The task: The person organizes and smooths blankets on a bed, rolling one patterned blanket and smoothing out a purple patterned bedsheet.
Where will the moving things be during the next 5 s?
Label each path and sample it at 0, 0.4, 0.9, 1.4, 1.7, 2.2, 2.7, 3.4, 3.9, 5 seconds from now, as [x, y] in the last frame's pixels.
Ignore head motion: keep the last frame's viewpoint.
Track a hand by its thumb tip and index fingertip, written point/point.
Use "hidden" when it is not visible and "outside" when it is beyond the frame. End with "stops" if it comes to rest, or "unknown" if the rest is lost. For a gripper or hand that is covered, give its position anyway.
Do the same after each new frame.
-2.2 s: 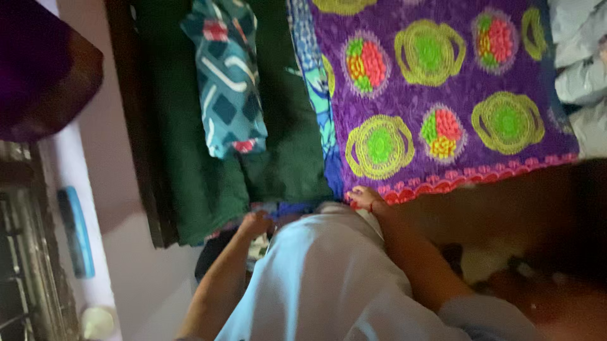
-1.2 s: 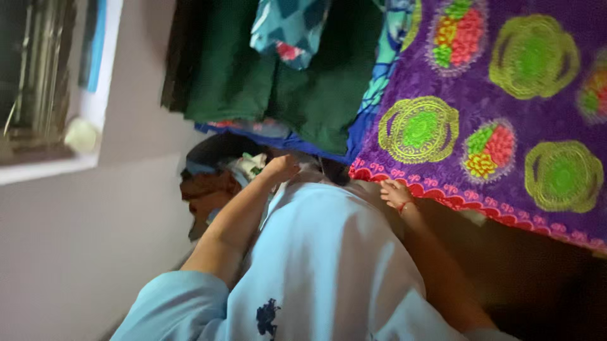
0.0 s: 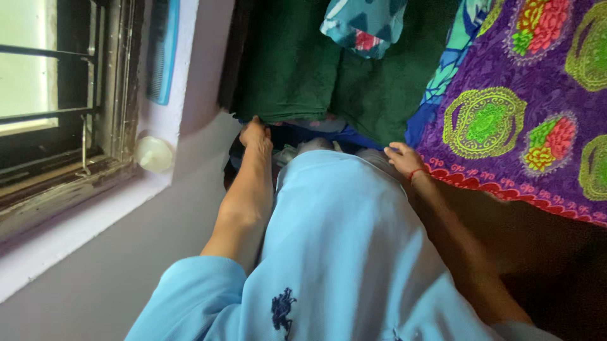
dark green blanket: [332, 66] [337, 75] [370, 78] [362, 80] [334, 70] [337, 77] [337, 77] [358, 100] [356, 102] [352, 114]
left hand: [255, 115]/[259, 122] [267, 110]/[271, 113] [338, 130]/[339, 115] [316, 106]/[312, 104] [246, 89]/[246, 84] [239, 133]/[229, 117] [324, 146]/[311, 146] [321, 146]/[321, 148] [313, 161]/[303, 164] [349, 138]/[341, 154]
right hand: [385, 150]/[389, 145] [330, 136]/[338, 105] [356, 120]/[352, 119] [325, 132]/[326, 108] [306, 140]/[307, 119] [336, 150]/[342, 138] [351, 142]/[351, 143] [386, 111]/[374, 123] [371, 140]/[371, 144] [412, 147]/[410, 146]

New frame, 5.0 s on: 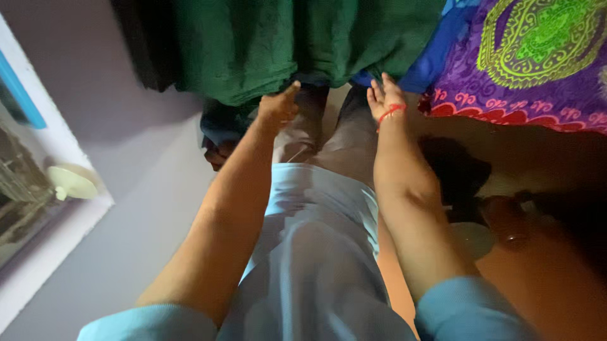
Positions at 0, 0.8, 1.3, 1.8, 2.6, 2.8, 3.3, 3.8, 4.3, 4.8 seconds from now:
dark green blanket: [303, 40] [287, 54] [291, 60] [295, 58] outside stops
left hand: [298, 82]/[293, 102] [268, 93]/[269, 100] [276, 100]/[275, 108] [248, 109]/[252, 111] [175, 79]/[169, 84] [179, 31]/[154, 23] [343, 84]/[336, 79] [352, 87]/[350, 83] [349, 51]/[340, 46] outside
right hand: [388, 76]/[386, 72] [310, 78]/[303, 83] [296, 92]/[296, 90] [349, 97]/[351, 102] [375, 78]/[374, 78] [375, 96]/[376, 94] [472, 115]/[465, 114] [501, 129]/[489, 129] [490, 64]/[482, 66] outside

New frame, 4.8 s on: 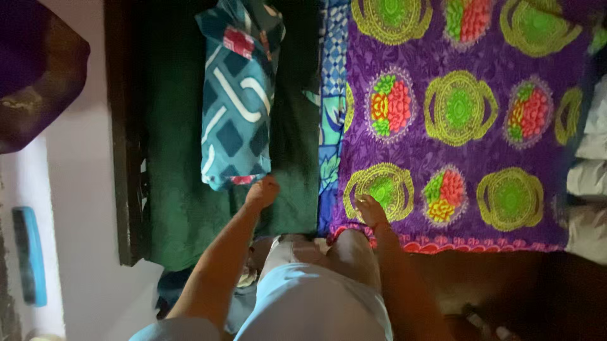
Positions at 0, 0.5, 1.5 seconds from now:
left hand: [272, 181]/[269, 179] [326, 78]/[309, 61] [326, 75]/[304, 60]
right hand: [357, 204]/[355, 195] [357, 109]/[368, 92] [372, 73]/[379, 58]

